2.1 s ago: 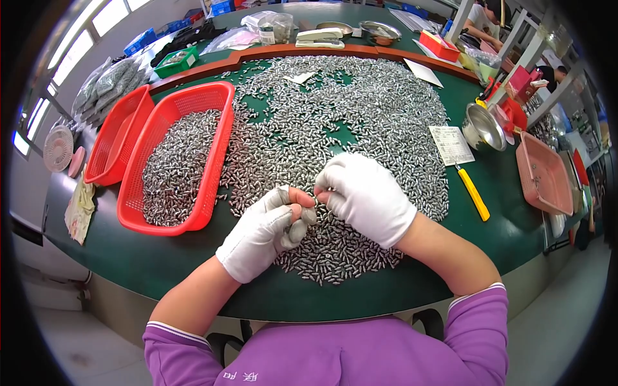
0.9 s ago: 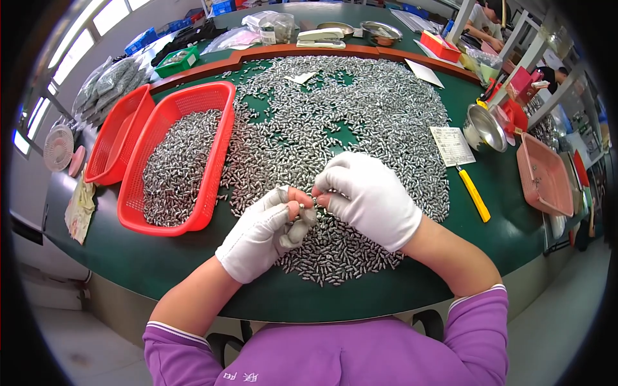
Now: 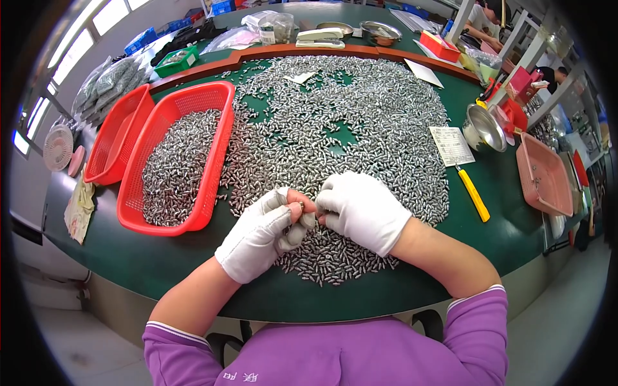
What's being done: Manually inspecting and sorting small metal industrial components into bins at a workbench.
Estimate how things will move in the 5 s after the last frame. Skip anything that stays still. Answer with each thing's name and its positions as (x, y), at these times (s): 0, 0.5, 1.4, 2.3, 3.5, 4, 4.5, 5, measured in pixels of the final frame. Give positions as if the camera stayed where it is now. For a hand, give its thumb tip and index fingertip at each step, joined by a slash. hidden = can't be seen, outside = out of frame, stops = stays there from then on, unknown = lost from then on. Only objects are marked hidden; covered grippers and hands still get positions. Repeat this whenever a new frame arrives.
yellow utility knife: (472, 193) (472, 193) (472, 193) (472, 189) (311, 314) (296, 311) stops
small metal component: hidden hidden (304, 202) hidden (273, 290) (277, 296) stops
left hand: (299, 204)/(306, 207) (300, 206)/(305, 208) (299, 206)/(303, 206) (198, 137)/(204, 134) (267, 295)/(265, 297) (267, 301)/(264, 300) stops
right hand: (323, 219)/(323, 211) (329, 218)/(328, 210) (321, 206)/(309, 195) (468, 198)/(479, 179) (332, 328)/(312, 291) (324, 329)/(298, 295) stops

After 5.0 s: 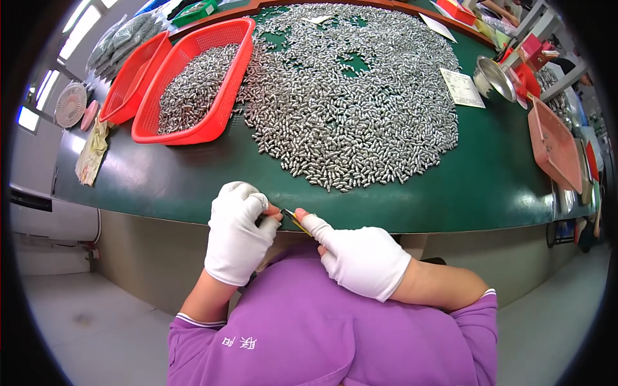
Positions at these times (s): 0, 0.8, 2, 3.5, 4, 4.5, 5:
yellow utility knife: (299, 224) (300, 222) (472, 125) stops
left hand: (272, 216)/(267, 215) (268, 215)/(266, 212) (288, 92)/(294, 89) (311, 107)/(313, 109) (309, 108)/(319, 107) (315, 112)/(315, 114) (308, 108)/(315, 111)
right hand: (326, 250)/(302, 209) (327, 245)/(299, 205) (332, 97)/(331, 91) (334, 121)/(333, 111) (330, 101)/(329, 94) (332, 105)/(325, 94) (336, 106)/(337, 98)

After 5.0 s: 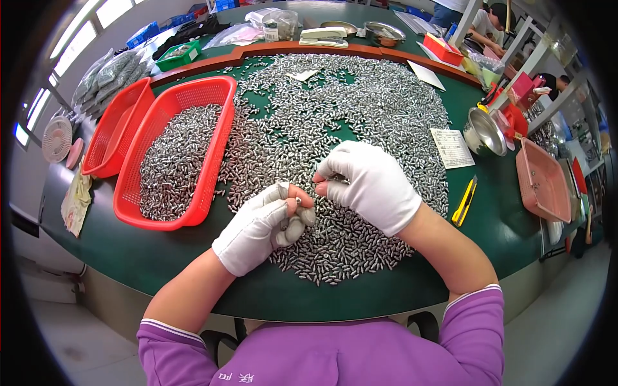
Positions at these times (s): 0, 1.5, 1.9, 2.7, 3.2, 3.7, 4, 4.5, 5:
right hand: (325, 189)/(326, 181) (326, 194)/(327, 189) (313, 197)/(306, 186) (327, 193)/(329, 187) (311, 199)/(315, 188) (317, 195)/(311, 178) (325, 207)/(328, 198) (330, 205)/(332, 196) (318, 194)/(320, 187)

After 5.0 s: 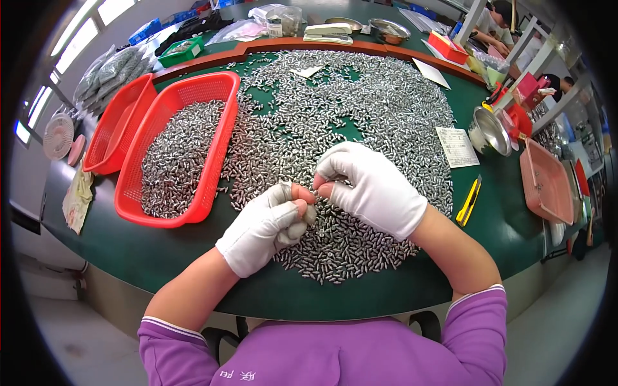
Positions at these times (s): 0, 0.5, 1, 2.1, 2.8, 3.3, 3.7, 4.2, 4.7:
yellow utility knife: (469, 201) (469, 201) (469, 201) (469, 201) (469, 201) (474, 202) (470, 243) (303, 297) (291, 301)
small metal component: hidden hidden (308, 202) (304, 199) hidden hidden (262, 285) (264, 282) (260, 287)
left hand: (303, 202)/(308, 198) (307, 201)/(308, 203) (304, 204)/(305, 202) (298, 204)/(301, 199) (242, 159)/(252, 162) (182, 172)/(174, 171) (255, 286)/(249, 288) (255, 288)/(252, 285) (251, 292)/(247, 291)
right hand: (323, 191)/(324, 185) (331, 212)/(328, 203) (317, 202)/(315, 193) (336, 164)/(343, 162) (446, 173)/(457, 156) (463, 196)/(479, 177) (467, 229)/(457, 208) (320, 305)/(301, 276) (321, 307)/(300, 285)

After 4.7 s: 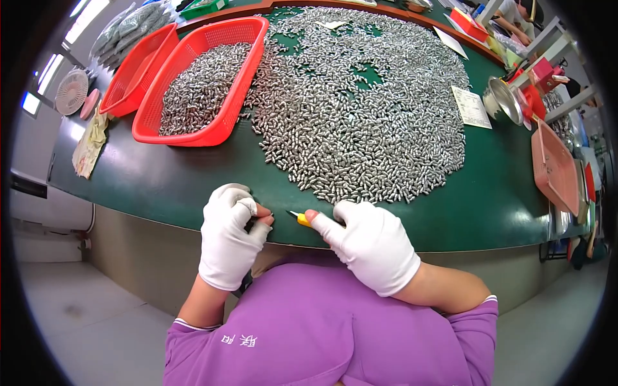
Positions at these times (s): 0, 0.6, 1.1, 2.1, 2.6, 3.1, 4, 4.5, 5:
yellow utility knife: (304, 220) (288, 218) (276, 216) (288, 225) (277, 213) (497, 158) stops
small metal component: hidden hidden hidden hidden hidden hidden (338, 129) (332, 121) (327, 118)
right hand: (331, 239)/(313, 211) (318, 234)/(301, 206) (302, 236)/(285, 214) (301, 233)/(285, 218) (303, 233)/(290, 216) (493, 164)/(497, 150) (344, 128)/(341, 119) (363, 143)/(367, 138) (356, 142)/(360, 138)

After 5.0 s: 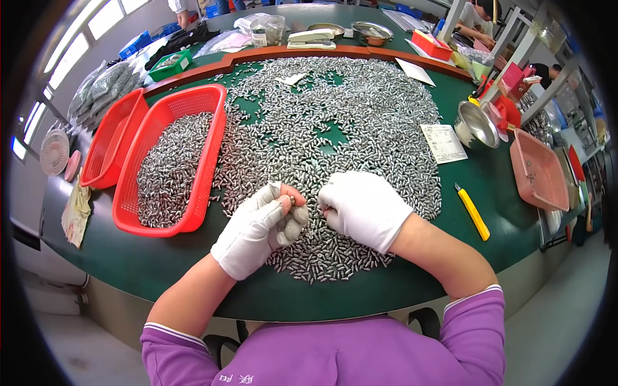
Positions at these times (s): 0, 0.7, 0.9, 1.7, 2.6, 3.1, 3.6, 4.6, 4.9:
left hand: (288, 197)/(297, 200) (303, 211)/(304, 209) (300, 207)/(303, 209) (301, 215)/(306, 210) (295, 208)/(299, 206) (302, 216)/(306, 209) (297, 206)/(303, 206) stops
right hand: (328, 210)/(331, 205) (320, 200)/(315, 189) (328, 204)/(327, 194) (318, 195)/(301, 170) (332, 199)/(335, 191) (308, 219)/(299, 206) (330, 203)/(333, 195) (329, 202)/(331, 196) (325, 202)/(327, 196)

